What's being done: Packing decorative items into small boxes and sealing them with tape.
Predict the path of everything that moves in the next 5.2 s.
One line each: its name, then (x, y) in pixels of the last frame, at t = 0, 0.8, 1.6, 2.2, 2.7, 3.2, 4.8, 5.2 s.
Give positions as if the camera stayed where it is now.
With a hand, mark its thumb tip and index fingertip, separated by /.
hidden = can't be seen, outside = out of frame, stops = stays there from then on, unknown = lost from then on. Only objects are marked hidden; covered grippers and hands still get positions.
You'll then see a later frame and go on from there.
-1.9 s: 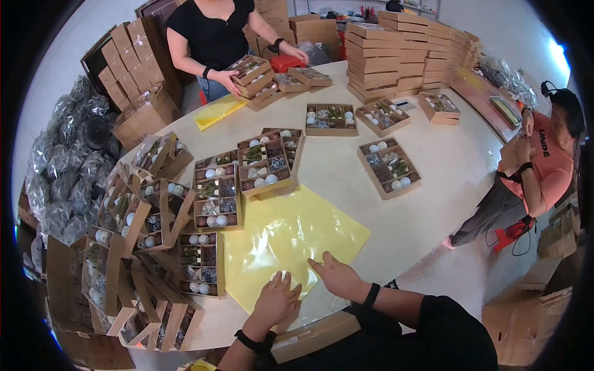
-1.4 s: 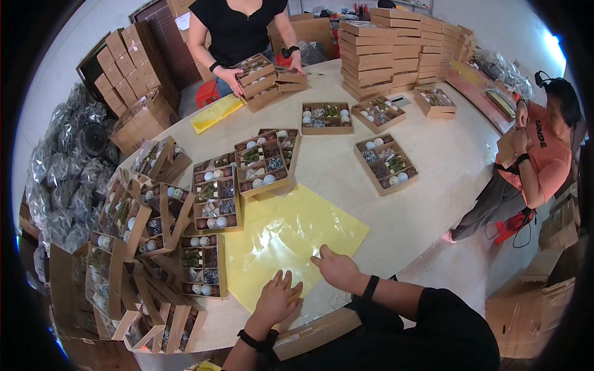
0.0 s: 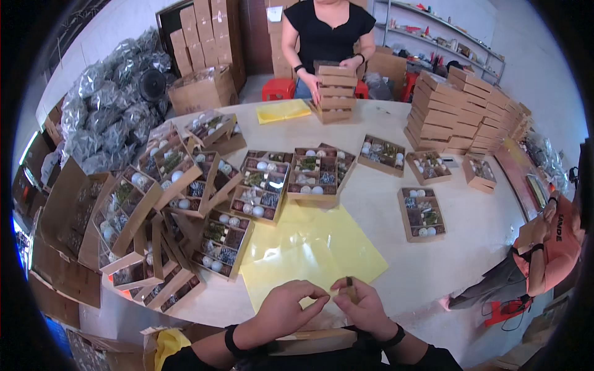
cardboard ornament box with clear lid: (316, 341) (346, 327) (309, 335) (325, 336) (329, 342) (310, 320) (324, 333) (335, 340)
small yellow-handled knife: (350, 286) (381, 276) (363, 290) (345, 304) (355, 316) (341, 302) hidden hidden
left hand: (326, 300)/(322, 297) (337, 341)/(338, 321) (302, 343)/(306, 325) (324, 342)/(314, 322) (328, 346)/(315, 330) (315, 333)/(305, 315) (317, 343)/(313, 325) (331, 347)/(327, 330)
right hand: (336, 295)/(334, 288) (373, 282)/(370, 276) (327, 325)/(328, 307) (329, 311)/(332, 302) (338, 320)/(340, 319) (325, 313)/(329, 312) (314, 322)/(316, 322) (323, 299)/(326, 306)

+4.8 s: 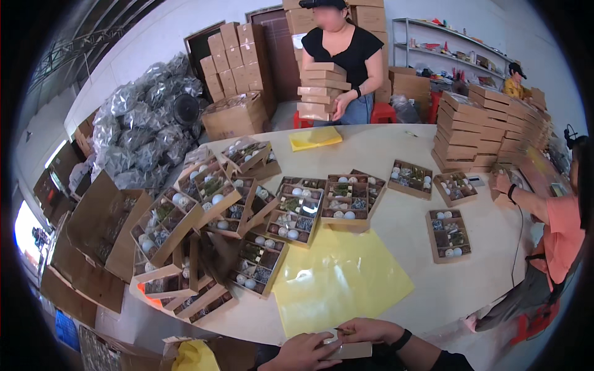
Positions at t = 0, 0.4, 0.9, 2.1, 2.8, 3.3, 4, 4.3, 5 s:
cardboard ornament box with clear lid: (349, 350) (354, 360) (326, 368) (341, 349) stops
small yellow-handled knife: hidden hidden hidden (359, 288) (364, 278) (391, 312) (399, 319) (376, 344) (365, 342)
left hand: (341, 361)/(339, 343) (354, 366)/(352, 350) (312, 369)/(323, 351) (331, 326)/(346, 307) (328, 326)/(344, 309) (344, 302)/(350, 313) (343, 365)/(336, 323) (340, 369)/(342, 348) (343, 365)/(340, 350)
right hand: (339, 342)/(342, 342) (350, 321)/(352, 328) (364, 356)/(364, 347) (366, 298)/(362, 287) (373, 285)/(364, 275) (378, 319)/(364, 309) (376, 327)/(377, 326) (360, 353)/(362, 351) (353, 346)/(359, 342)

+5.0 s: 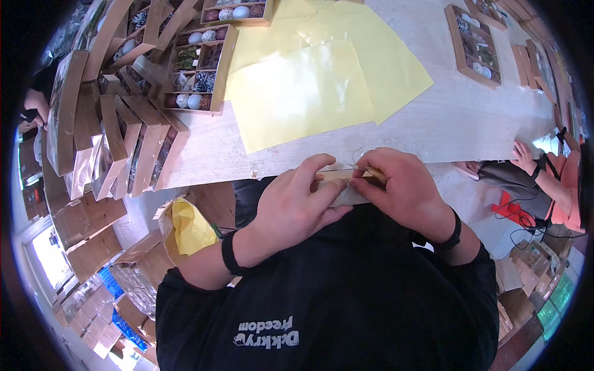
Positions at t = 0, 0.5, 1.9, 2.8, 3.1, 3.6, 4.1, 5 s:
cardboard ornament box with clear lid: (343, 187) (356, 189) (339, 202) (339, 202) (339, 202) (339, 202) (337, 194) (334, 193)
small yellow-handled knife: (374, 173) (387, 160) (347, 66) (400, 46) (403, 122) (446, 134) (379, 181) (351, 168)
left hand: (342, 210)/(337, 186) (343, 209)/(345, 179) (332, 130)/(335, 99) (335, 120)/(330, 99) (341, 98)/(346, 110) (345, 213)/(338, 149) (338, 210)/(338, 169) (330, 213)/(331, 203)
right hand: (357, 181)/(364, 172) (367, 168)/(378, 151) (363, 88)/(351, 65) (407, 66)/(391, 34) (400, 138)/(363, 111) (398, 149)/(402, 142) (355, 192)/(357, 185) (342, 172)/(352, 168)

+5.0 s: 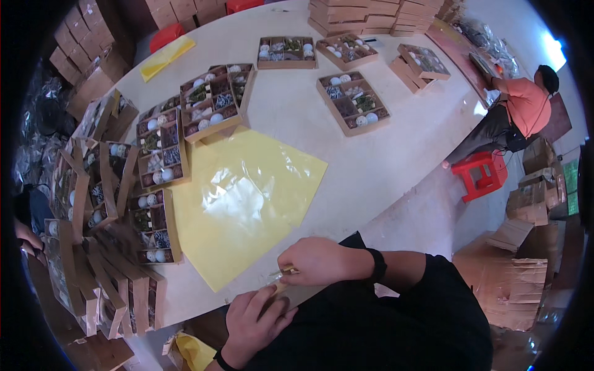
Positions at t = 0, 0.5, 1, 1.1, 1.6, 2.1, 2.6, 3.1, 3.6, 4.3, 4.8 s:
cardboard ornament box with clear lid: (290, 293) (288, 290) (275, 289) (268, 286) (240, 252) (236, 240) (242, 238) (245, 238) (249, 240) (155, 128) (211, 207)
cardboard ornament box with clear lid: (353, 103) (353, 103) (353, 103) (353, 103) (353, 103) (353, 103) (353, 103) (353, 103) (346, 102) (356, 104) (339, 200)
small yellow-handled knife: (290, 271) (284, 264) (362, 138) (391, 129) (415, 117) (410, 116) (409, 119) (384, 121) (388, 122) (393, 123) (385, 222)
left hand: (289, 309)/(283, 303) (292, 305)/(283, 284) (277, 308)/(254, 287) (262, 306)/(241, 288) (191, 247)/(203, 246) (197, 248)/(212, 242) (201, 248)/(217, 240) (204, 249)/(219, 244) (208, 251)/(223, 249) (171, 164)/(190, 160) (310, 212)/(298, 198)
right hand: (283, 278)/(292, 270) (273, 270)/(283, 266) (356, 144)/(365, 126) (389, 131)/(402, 116) (411, 121)/(430, 109) (408, 120)/(424, 109) (406, 122)/(420, 111) (374, 111)/(379, 130) (376, 111)/(380, 118) (380, 122)/(383, 129) (367, 232)/(374, 218)

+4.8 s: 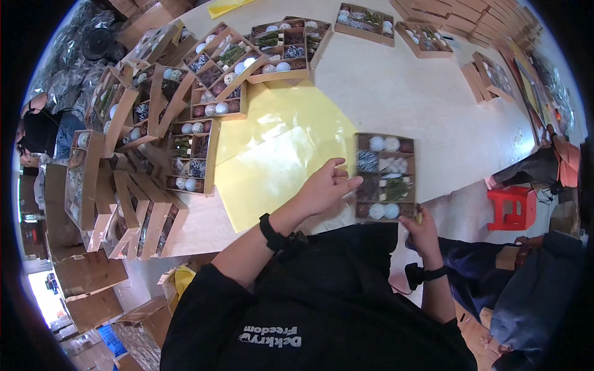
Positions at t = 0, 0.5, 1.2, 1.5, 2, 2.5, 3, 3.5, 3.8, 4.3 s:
cardboard ornament box with clear lid: (385, 177) (366, 204) (319, 213) (316, 213) (316, 215) (317, 212) (327, 210) (329, 209) (329, 211) (328, 206)
small yellow-handled knife: (419, 214) (401, 206) (366, 190) (353, 177) (357, 183) (355, 182) (370, 179) (368, 176) (370, 178) hidden
left hand: (356, 179)/(346, 163) (340, 216)/(331, 189) (298, 209)/(288, 167) (292, 194)/(287, 174) (290, 190)/(285, 177) (294, 191)/(288, 175) (302, 183)/(295, 168) (320, 187)/(303, 174) (319, 186)/(304, 166) (298, 202)/(279, 177)
right hand: (400, 218)/(409, 207) (367, 246)/(371, 225) (345, 202)/(351, 168) (335, 184)/(341, 164) (337, 190)/(344, 169) (337, 190)/(341, 168) (353, 175)/(359, 169) (351, 177)/(357, 164) (355, 172)/(357, 166) (348, 184)/(350, 185)

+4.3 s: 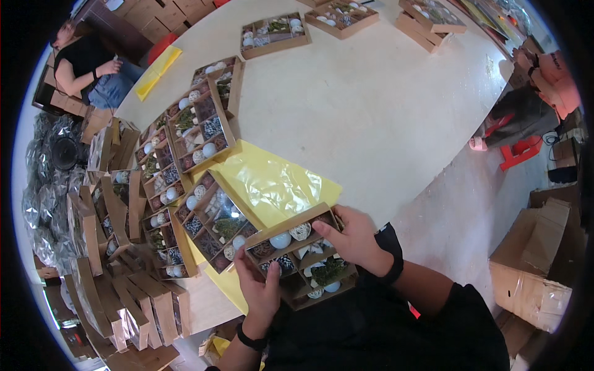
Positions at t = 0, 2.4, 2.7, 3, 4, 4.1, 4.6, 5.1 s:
cardboard ornament box with clear lid: (215, 221) (215, 221) (215, 221) (215, 221) (253, 101) (262, 158) stops
cardboard ornament box with clear lid: (302, 256) (304, 304) stops
cardboard ornament box with compartments: (275, 34) (279, 33) (288, 50) (351, 100) (353, 110) stops
yellow backing sheet with tape strips: (227, 278) (227, 278) (227, 278) (227, 278) (269, 251) (268, 252) (271, 254) (268, 261)
glossy yellow backing sheet: hidden (268, 165) (268, 165) (268, 165) (268, 165) (268, 165) (234, 193) (188, 191)
left hand: (271, 261)/(244, 244) (245, 291)/(244, 291) (241, 292)/(238, 290) (215, 263)/(202, 255) (245, 248)/(221, 232) (241, 242)/(217, 226) (224, 222)/(208, 211) (174, 228)/(168, 221)
right hand: (313, 225)/(322, 220) (308, 43)/(308, 37) (327, 66)/(328, 63) (380, 136)/(381, 123) (300, 112)/(299, 127) (282, 156)/(288, 155) (297, 226)/(281, 193) (298, 236)/(279, 205)

